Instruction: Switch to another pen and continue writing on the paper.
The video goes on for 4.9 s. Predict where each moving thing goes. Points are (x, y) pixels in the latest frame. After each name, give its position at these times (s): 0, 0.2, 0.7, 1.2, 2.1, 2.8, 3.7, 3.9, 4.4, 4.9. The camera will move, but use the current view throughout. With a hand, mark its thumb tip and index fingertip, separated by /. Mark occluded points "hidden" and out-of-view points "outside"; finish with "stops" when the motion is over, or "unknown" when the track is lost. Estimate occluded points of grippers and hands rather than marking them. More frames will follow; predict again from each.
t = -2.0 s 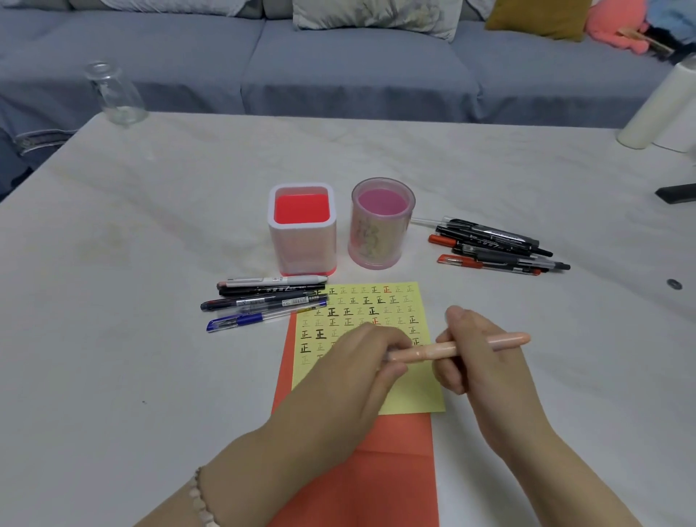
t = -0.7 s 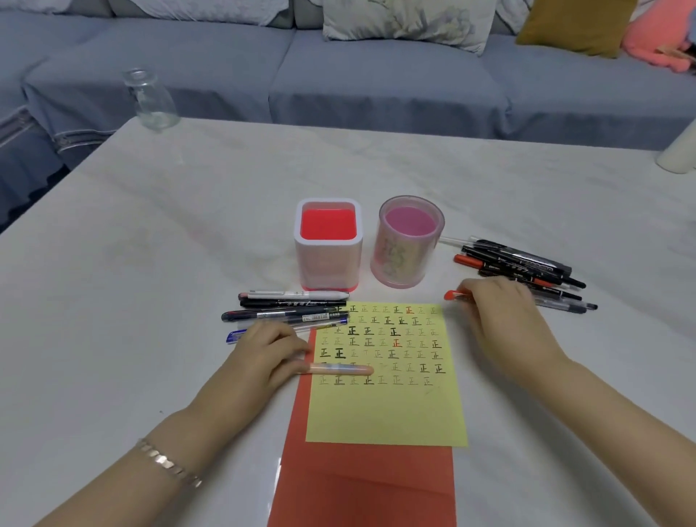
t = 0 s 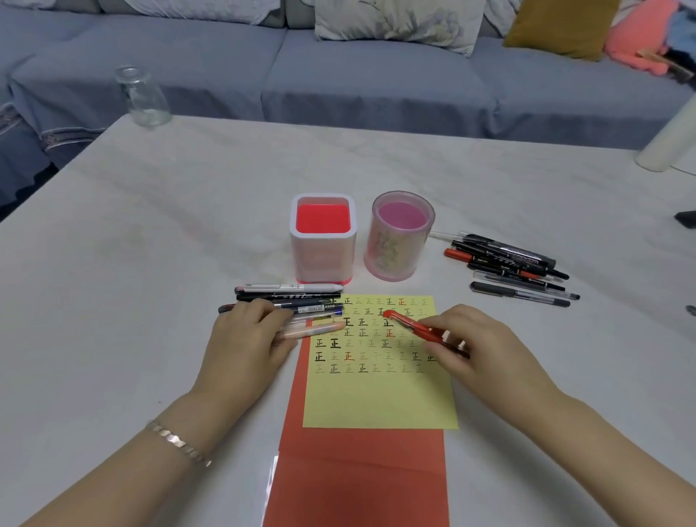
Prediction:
red gel pen: (426, 332) (421, 342) (465, 324) (520, 356) (516, 356) (500, 360) stops
clear pen cap with red clip: (398, 317) (383, 331) (393, 344) (372, 351) (312, 340) stops
left hand: (291, 344)/(283, 321) (369, 348)/(363, 294) (419, 342)/(425, 354) (393, 353)/(395, 335) (436, 396)/(429, 338) stops
right hand: (420, 343)/(407, 320) (408, 350)/(396, 330) (448, 326)/(451, 333) (469, 327)/(485, 367) (465, 328)/(470, 367) (454, 340)/(463, 373) (458, 345)/(468, 373) (458, 345)/(465, 373) (454, 346)/(463, 373) (462, 349)/(473, 374)

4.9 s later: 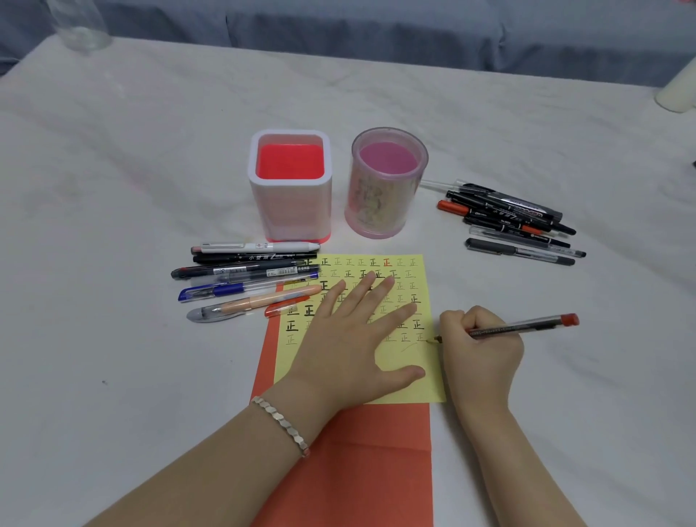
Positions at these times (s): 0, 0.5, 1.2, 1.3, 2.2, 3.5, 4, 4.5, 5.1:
red gel pen: (503, 329) (508, 335) (471, 336) (482, 334) (540, 337) (267, 268) stops
clear pen cap with red clip: (287, 305) (287, 305) (320, 312) (340, 313) (445, 345) (218, 272) stops
black and silver rollerball pen: (520, 252) (520, 252) (520, 252) (520, 252) (520, 252) (414, 326) (441, 328) (433, 341) (387, 350)
dark gray pen cap: (485, 246) (485, 246) (485, 246) (485, 246) (485, 246) (366, 329) (369, 343) (348, 370) (252, 339)
yellow paper with written characters: (384, 332) (384, 332) (384, 332) (384, 332) (384, 332) (384, 332) (384, 332) (384, 332) (352, 330)
left hand: (422, 366)/(412, 305) (366, 322)/(366, 299) (311, 321)/(310, 325) (330, 332)/(331, 323) (443, 338)/(440, 371) (374, 327)/(378, 289) (372, 343)/(390, 337) (401, 364)/(388, 365) (257, 342)/(267, 346)
right hand: (454, 315)/(466, 344) (447, 299)/(454, 331) (452, 287)/(405, 312) (479, 282)/(409, 313) (483, 288)/(488, 336) (365, 340)/(350, 326) (392, 293)/(400, 330) (372, 313)/(404, 361) (330, 398)/(338, 327)

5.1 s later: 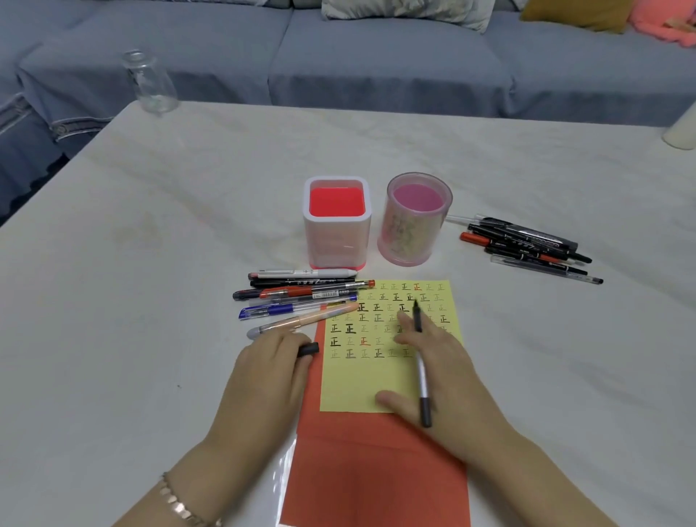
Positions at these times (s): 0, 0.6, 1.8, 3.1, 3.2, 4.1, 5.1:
black and silver rollerball pen: (421, 364) (452, 361) (432, 353) (431, 353) (433, 354) (435, 353) (481, 357)
dark gray pen cap: (306, 350) (288, 335) (288, 335) (288, 335) (288, 335) (288, 335) (316, 335)
yellow paper with written characters: (391, 343) (422, 339) (427, 333) stops
left hand: (310, 353)/(316, 358) (375, 387)/(365, 334) (386, 385)/(375, 329) (386, 386)/(376, 329) (387, 386)/(376, 329) (385, 389)/(376, 330) (319, 333)/(322, 333)
right hand: (376, 401)/(378, 341) (410, 407)/(413, 339) (396, 335)/(404, 366) (397, 341)/(408, 368) (398, 340)/(410, 366) (403, 344)/(415, 367) (449, 321)/(436, 341)

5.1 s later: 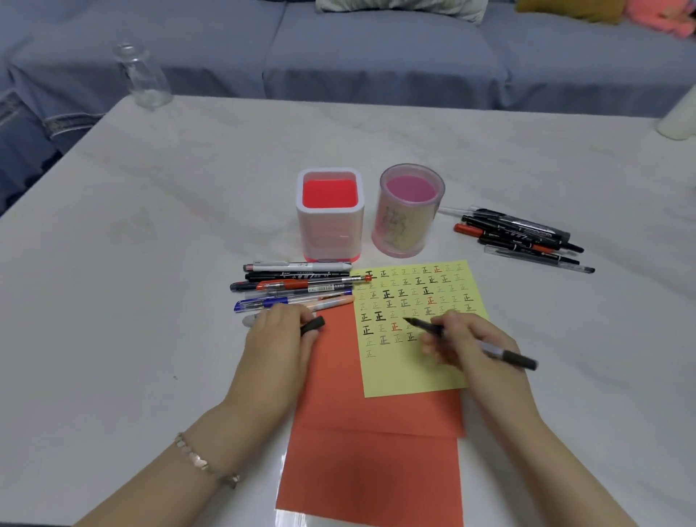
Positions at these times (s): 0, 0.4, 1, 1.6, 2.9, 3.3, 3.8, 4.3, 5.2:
black and silver rollerball pen: (472, 343) (473, 330) (467, 345) (423, 298) (306, 289) stops
dark gray pen cap: (310, 325) (360, 325) (406, 351) (397, 305) (271, 292) stops
slim clear black gel pen: (539, 260) (539, 260) (539, 260) (539, 260) (454, 305) (470, 318) (495, 335) (502, 348) (463, 345)
transparent pen cap: (498, 251) (498, 251) (498, 251) (498, 251) (385, 320) (351, 326) (309, 334) (269, 342) (269, 342)
left hand: (314, 323)/(316, 323) (371, 326)/(379, 321) (437, 354)/(433, 355) (420, 298)/(413, 297) (397, 318)/(412, 315) (415, 339)/(419, 344) (355, 321)/(363, 323) (382, 370)/(378, 331) (385, 373)/(375, 325)
right hand: (440, 309)/(428, 329) (491, 291)/(424, 320) (464, 304)/(458, 355) (471, 283)/(466, 278) (415, 286)/(420, 303) (407, 278)/(426, 331) (442, 295)/(454, 338) (451, 308)/(443, 338) (406, 323)/(418, 348)

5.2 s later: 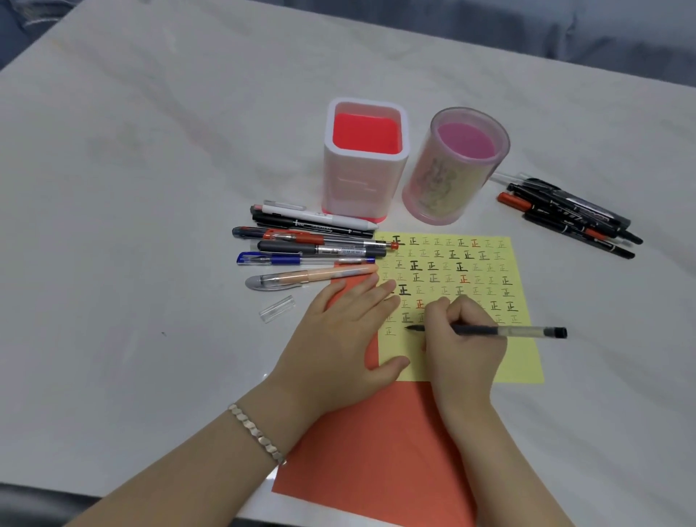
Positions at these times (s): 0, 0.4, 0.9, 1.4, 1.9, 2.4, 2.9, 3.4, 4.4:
slim clear black gel pen: (487, 330) (484, 330) (487, 328) (489, 330) (485, 329) (491, 329) (512, 329) (533, 348) (536, 353)
transparent pen cap: (277, 309) (277, 309) (277, 309) (277, 309) (277, 309) (277, 309) (277, 309) (291, 316) (425, 341)
left hand: (407, 357)/(398, 299) (406, 357)/(398, 300) (407, 357)/(398, 299) (407, 357)/(398, 299) (407, 356)/(399, 298) (407, 359)/(398, 300) (387, 329)/(389, 306) (294, 318)/(297, 317) (448, 345)/(463, 353)
right hand: (439, 304)/(452, 336) (435, 305)/(448, 336) (437, 308)/(452, 338) (438, 314)/(455, 340) (435, 314)/(453, 340) (443, 315)/(463, 343) (453, 290)/(463, 333) (466, 305)/(484, 352) (501, 297)/(475, 349)

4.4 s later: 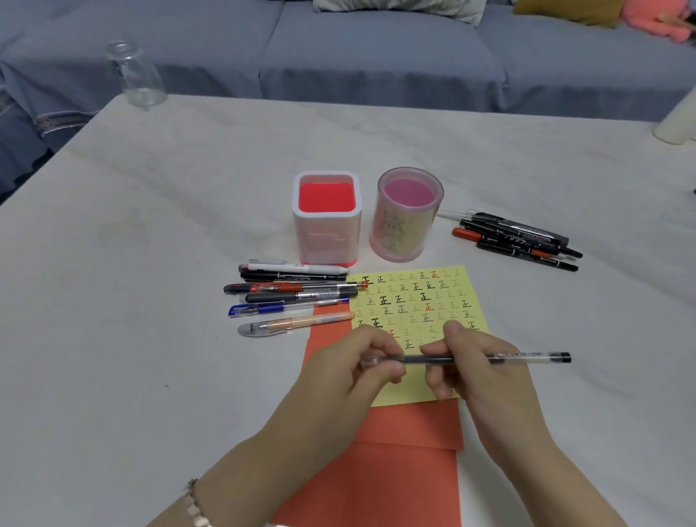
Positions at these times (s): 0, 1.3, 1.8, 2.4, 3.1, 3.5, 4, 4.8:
slim clear black gel pen: (470, 359) (319, 308) stops
transparent pen cap: (378, 360) hidden (272, 319) stops
black marker pen: (527, 256) (511, 257) (466, 316) (464, 322) (495, 340) (490, 341) (462, 346) (460, 346)
black marker cap: (493, 247) (496, 252) (425, 320) (411, 338) (331, 339) (297, 340) stops
left hand: (402, 362)/(409, 365) (290, 314)/(297, 298) (435, 325)/(430, 295) (427, 338)/(426, 344) (327, 350)/(331, 330) (401, 387)/(381, 341) (401, 384)/(383, 333) (401, 384)/(383, 331)
right hand: (441, 316)/(420, 362) (499, 261)/(508, 250) (428, 325)/(420, 316) (412, 294)/(437, 338) (465, 315)/(450, 324) (431, 303)/(433, 334) (421, 323)/(433, 358) (419, 328)/(433, 358)

